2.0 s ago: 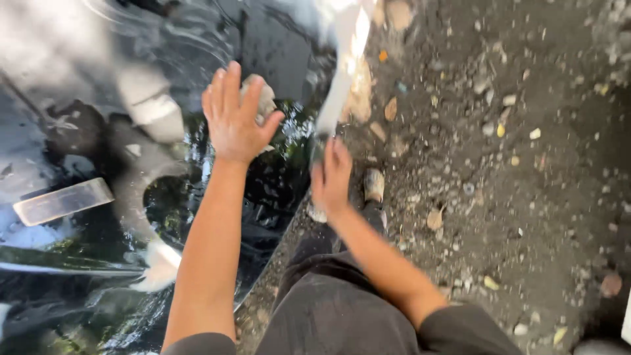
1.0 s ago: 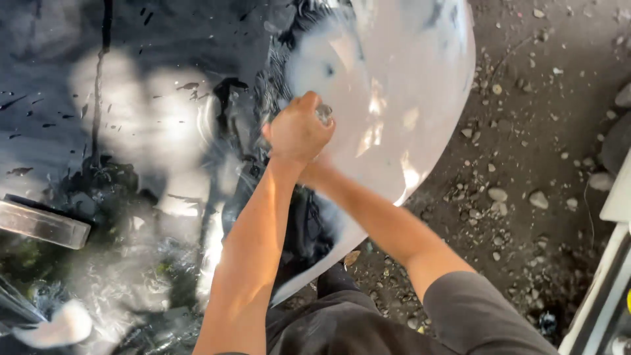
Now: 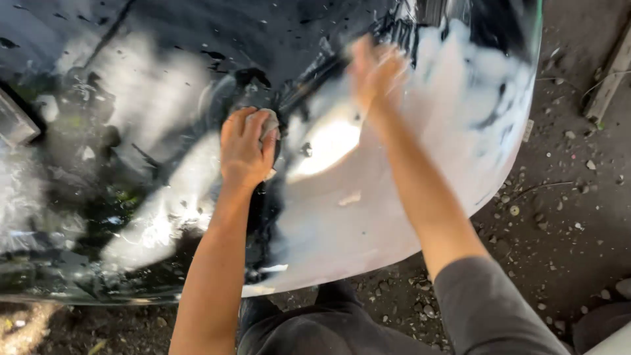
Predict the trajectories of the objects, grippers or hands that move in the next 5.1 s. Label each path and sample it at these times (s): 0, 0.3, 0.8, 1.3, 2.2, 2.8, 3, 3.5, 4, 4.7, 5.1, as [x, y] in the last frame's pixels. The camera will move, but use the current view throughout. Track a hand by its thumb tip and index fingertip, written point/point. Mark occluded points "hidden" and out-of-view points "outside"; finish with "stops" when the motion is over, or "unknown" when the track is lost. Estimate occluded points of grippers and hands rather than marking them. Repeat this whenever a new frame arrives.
small black sanding block: hidden hidden hidden [342, 170] [373, 122] [331, 179] [376, 79] [348, 134] [401, 114] [401, 101] [403, 111]
left hand: [271, 133]/[265, 114] [275, 129]/[268, 112] [276, 132]/[266, 114] [280, 132]/[267, 114] [282, 132]/[268, 112] [282, 132]/[265, 111] [282, 132]/[265, 111] [283, 129]/[267, 110] [279, 129]/[263, 110] [281, 128]/[264, 108] [278, 133]/[263, 115]
right hand: [376, 48]/[388, 30] [387, 51]/[400, 30] [353, 121]/[357, 90] [359, 154]/[363, 132] [363, 157]/[375, 133] [345, 180]/[343, 157] [364, 107]/[369, 82] [371, 106]/[371, 82] [390, 117]/[402, 91] [390, 108]/[398, 81] [388, 125]/[398, 102]

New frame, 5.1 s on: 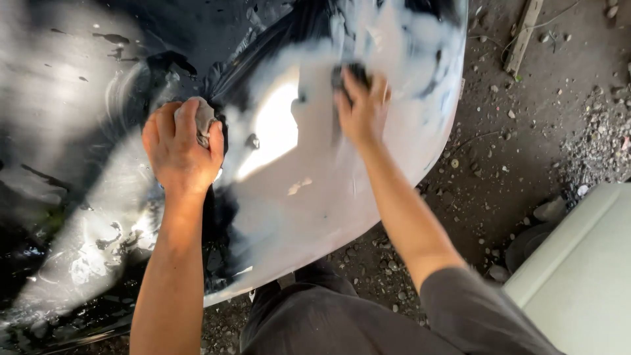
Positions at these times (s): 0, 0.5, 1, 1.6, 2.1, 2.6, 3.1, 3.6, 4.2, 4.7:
crumpled gray rag: [201, 120] [199, 119] [200, 119] [199, 121] [202, 121] [223, 129] [402, 24] [287, 45] [287, 50] [285, 42]
small black sanding block: [350, 82] [349, 109] [356, 112] [352, 133] [358, 88] [365, 85] outside outside outside outside
left hand: [215, 122]/[192, 103] [213, 123]/[191, 102] [215, 126]/[192, 104] [212, 126]/[191, 103] [227, 132]/[198, 103] [237, 126]/[231, 117] [400, 31]/outside [303, 64]/[291, 32] stops
right hand: [336, 98]/[344, 72] [336, 118]/[346, 96] [340, 130]/[353, 111] [336, 143]/[346, 124] [346, 109]/[354, 89] [369, 81]/[364, 58] [365, 54]/[369, 26] [355, 23]/outside outside [358, 11]/outside

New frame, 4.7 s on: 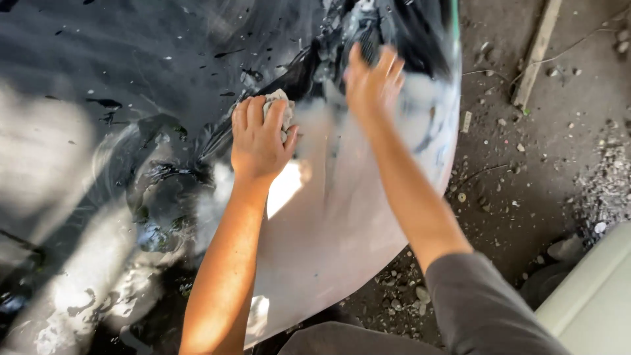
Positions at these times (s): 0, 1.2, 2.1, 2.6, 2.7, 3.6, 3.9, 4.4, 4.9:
crumpled gray rag: [277, 112] [280, 117] [280, 117] [282, 117] [284, 116] [284, 117] [283, 120] [284, 125] [369, 257]
small black sanding block: [367, 47] [391, 23] [377, 98] [379, 97] [380, 93] [386, 92] [406, 91] [443, 87] [411, 229]
left hand: [296, 130]/[284, 104] [296, 131]/[282, 104] [301, 137]/[286, 103] [308, 151]/[293, 110] [305, 147]/[292, 113] [305, 143]/[292, 115] [302, 141]/[286, 124] [290, 136]/[283, 136] [367, 254]/[366, 248]
right hand: [355, 74]/[359, 49] [384, 51]/[378, 34] [371, 126]/[360, 113] [386, 103]/[383, 83] [384, 98]/[382, 76] [400, 95]/[409, 74] [416, 95]/[431, 74] [422, 103]/[437, 81] [394, 242]/[412, 231]

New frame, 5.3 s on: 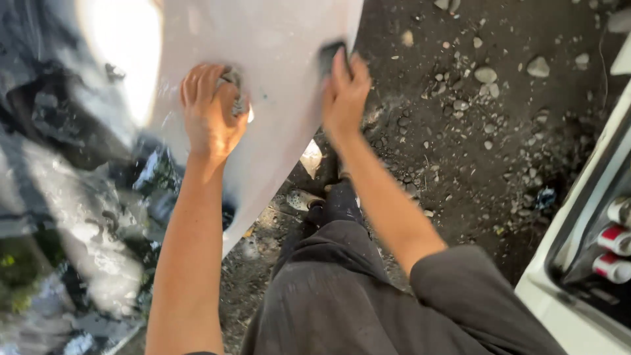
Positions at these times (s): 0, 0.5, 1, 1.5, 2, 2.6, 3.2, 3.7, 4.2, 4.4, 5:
crumpled gray rag: [231, 91] [233, 90] [230, 89] [233, 85] outside outside outside outside outside outside outside
small black sanding block: [333, 59] [323, 107] [330, 92] outside outside outside outside outside outside outside outside
left hand: [245, 98]/[233, 96] [243, 99]/[232, 98] [242, 100]/[231, 98] [257, 101]/[246, 84] outside outside outside outside outside outside outside
right hand: [326, 89]/[336, 65] [317, 119]/[325, 100] [318, 125]/[330, 106] [327, 30]/[326, 4] outside outside outside outside outside outside outside

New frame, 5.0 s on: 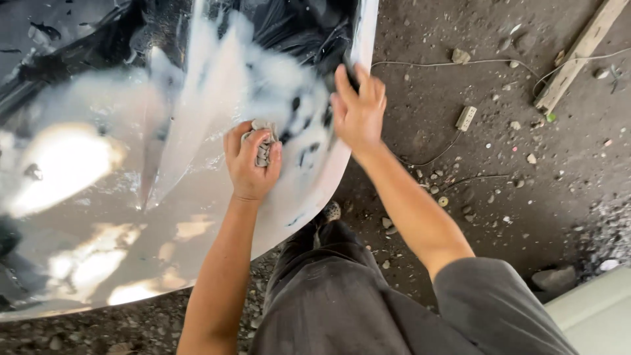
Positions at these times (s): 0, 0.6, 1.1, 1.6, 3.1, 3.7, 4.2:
crumpled gray rag: [261, 143] [300, 144] [350, 56] [312, 33] [319, 23] stops
small black sanding block: [343, 79] [342, 118] [371, 6] [350, 79] [359, 18] outside outside
left hand: [275, 145]/[265, 134] [312, 136]/[306, 137] [351, 55]/[350, 51] [319, 35]/[322, 26] [329, 28]/[330, 17] stops
right hand: [325, 113]/[321, 96] [346, 132]/[353, 110] [358, 50]/[372, 23] [358, 71]/[368, 42] [361, 34]/[371, 5] [363, 3]/outside outside

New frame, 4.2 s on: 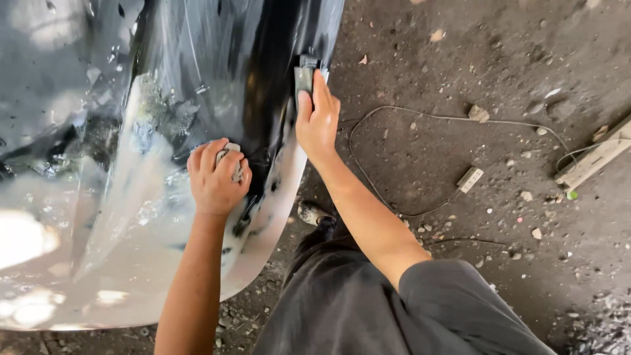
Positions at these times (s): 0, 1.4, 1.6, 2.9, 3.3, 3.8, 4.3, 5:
crumpled gray rag: [231, 162] [232, 166] [230, 163] [229, 168] [231, 170] [231, 166] [259, 132] hidden
small black sanding block: [307, 81] [322, 87] [309, 103] [286, 119] [283, 137] [314, 68] [323, 42] outside
left hand: [243, 165]/[239, 159] [244, 165]/[241, 160] [243, 165]/[240, 160] [242, 168]/[238, 163] [244, 170]/[239, 164] [245, 170]/[239, 159] [270, 134]/[271, 130] outside
right hand: [299, 109]/[311, 86] [318, 109]/[326, 91] [307, 105]/[316, 89] [292, 128]/[305, 109] [292, 131]/[304, 107] [303, 99]/[316, 77] [319, 56]/[335, 29] outside

